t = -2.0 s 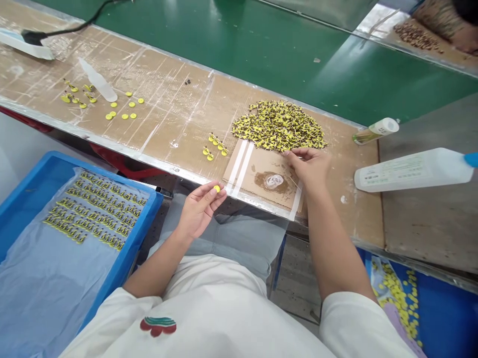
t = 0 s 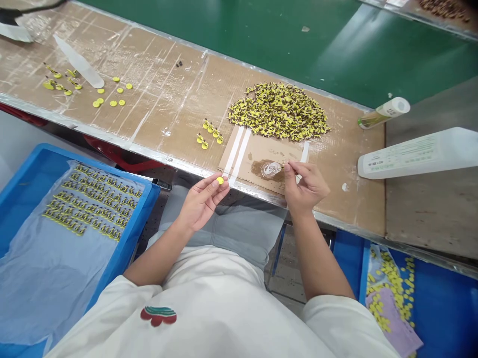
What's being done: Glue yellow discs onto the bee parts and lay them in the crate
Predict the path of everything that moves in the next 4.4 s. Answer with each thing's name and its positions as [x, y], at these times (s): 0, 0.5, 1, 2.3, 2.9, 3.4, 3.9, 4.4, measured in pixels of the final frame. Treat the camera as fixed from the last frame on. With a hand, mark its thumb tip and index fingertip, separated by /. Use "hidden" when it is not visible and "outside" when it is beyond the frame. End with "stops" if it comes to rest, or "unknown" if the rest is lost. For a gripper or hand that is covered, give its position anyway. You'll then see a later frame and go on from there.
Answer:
yellow disc: [220, 180] [220, 180] [237, 182] [232, 184] [224, 181] [216, 180] [212, 180] [211, 179]
yellow and brown bee part: [284, 166] [284, 167] [249, 185] [235, 185] [227, 182] [219, 177] [215, 179] [213, 177]
left hand: [217, 183]/[219, 175] [219, 182]/[221, 174] [235, 184]/[240, 176] [231, 186]/[234, 179] [224, 184]/[228, 179] [219, 186]/[219, 174] [214, 187]/[211, 175] [215, 186]/[210, 174]
right hand: [287, 169]/[288, 163] [289, 168]/[293, 163] [256, 185]/[264, 179] [241, 188]/[247, 181] [232, 187]/[236, 181] [225, 181]/[230, 175] [219, 180]/[223, 173] [218, 177]/[222, 172]

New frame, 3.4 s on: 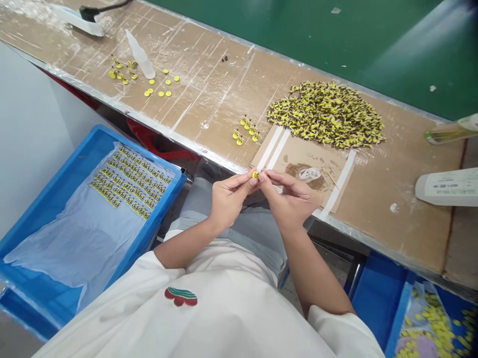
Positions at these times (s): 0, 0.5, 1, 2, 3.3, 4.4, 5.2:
bunch of bee parts on yellow discs: [246, 130] [246, 130] [246, 130] [246, 130] [240, 127] [230, 122] [99, 214]
left hand: [259, 181]/[257, 170] [252, 182]/[250, 170] [252, 181]/[250, 169] [225, 155]/[221, 142] [219, 153]/[223, 141] [224, 122]/[224, 115] [84, 210]/[95, 204]
right hand: [263, 178]/[269, 172] [258, 175]/[262, 170] [256, 172]/[260, 168] [247, 147]/[249, 144] [229, 128]/[243, 121] [229, 112]/[233, 118] [81, 206]/[104, 209]

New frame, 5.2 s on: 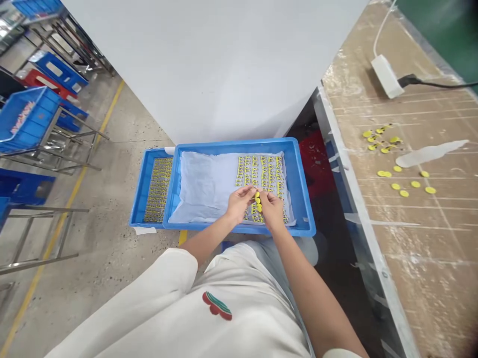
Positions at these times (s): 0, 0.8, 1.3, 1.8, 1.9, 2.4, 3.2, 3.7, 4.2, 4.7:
bunch of bee parts on yellow discs: [258, 201] [249, 205] [232, 200] stops
left hand: [255, 190]/[254, 186] [237, 191]/[235, 186] [232, 193]/[234, 193] [232, 196]/[233, 195] [232, 197]/[233, 196] [232, 196]/[233, 194] [236, 191]/[237, 192] [234, 195]/[234, 194] stops
right hand: [261, 190]/[260, 200] [249, 194]/[251, 205] [233, 192]/[232, 197] [232, 196]/[234, 197] [233, 197]/[235, 196] [240, 197]/[240, 193] [239, 196]/[240, 196] [237, 197]/[241, 195] [237, 195]/[240, 197] [239, 200]/[241, 198]

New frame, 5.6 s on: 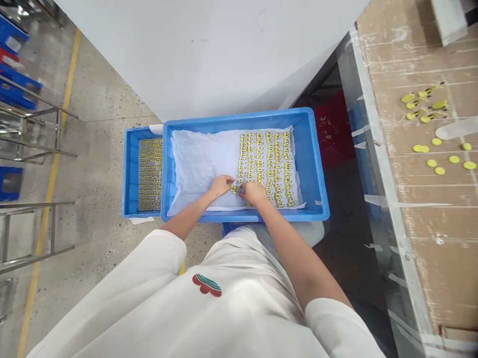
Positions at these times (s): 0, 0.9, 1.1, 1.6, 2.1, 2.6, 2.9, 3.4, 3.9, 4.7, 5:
left hand: [231, 184]/[235, 182] [234, 192]/[236, 188] [232, 191]/[234, 187] [231, 191]/[232, 186] [240, 189]/[237, 187] [239, 189]/[239, 186] stops
right hand: [241, 192]/[241, 189] [243, 189]/[243, 188] [239, 191]/[238, 189] [241, 191]/[242, 195] [243, 190]/[241, 197] [243, 191]/[241, 197] [242, 192]/[242, 199] [242, 191]/[243, 200] [240, 194]/[245, 192] [240, 193]/[245, 192] [244, 189]/[247, 188]

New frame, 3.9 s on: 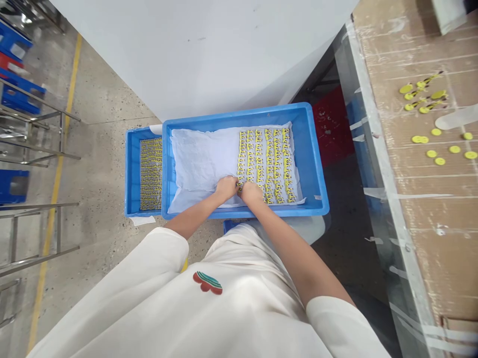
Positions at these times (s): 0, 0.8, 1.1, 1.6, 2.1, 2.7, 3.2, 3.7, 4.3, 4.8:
left hand: [239, 186]/[238, 184] [238, 185]/[238, 182] [235, 186]/[235, 184] [237, 185]/[236, 187] [236, 185]/[236, 186] [223, 181]/[226, 176] [224, 189]/[229, 183] [227, 194]/[230, 187] [227, 195]/[230, 188] [231, 193]/[231, 186]
right hand: [240, 191]/[244, 189] [240, 190]/[245, 189] [243, 186]/[246, 185] [244, 183]/[245, 186] [242, 184]/[244, 187] [242, 190]/[242, 187] [241, 192]/[242, 188] [242, 191]/[241, 189] [249, 183]/[249, 181] [241, 189]/[242, 187]

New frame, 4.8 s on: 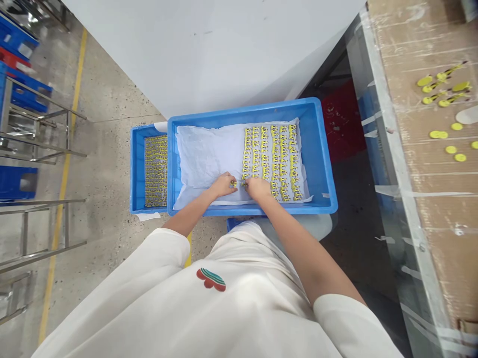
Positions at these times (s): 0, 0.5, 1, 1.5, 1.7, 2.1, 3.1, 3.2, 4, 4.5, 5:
left hand: [236, 190]/[236, 183] [234, 192]/[237, 183] [232, 185]/[235, 185] [230, 183]/[233, 183] [230, 181]/[233, 183] [230, 182]/[232, 182] [233, 193]/[234, 186] [233, 193]/[233, 186] [230, 195]/[233, 192] [235, 197]/[237, 194] [240, 195]/[241, 191]
right hand: [247, 186]/[247, 185] [248, 184]/[248, 182] [241, 193]/[244, 187] [233, 188]/[237, 187] [234, 189]/[236, 188] [243, 191]/[243, 189] [243, 193]/[245, 188] [245, 193]/[245, 188] [242, 193]/[245, 189] [251, 187]/[247, 184] [273, 193]/[271, 189]

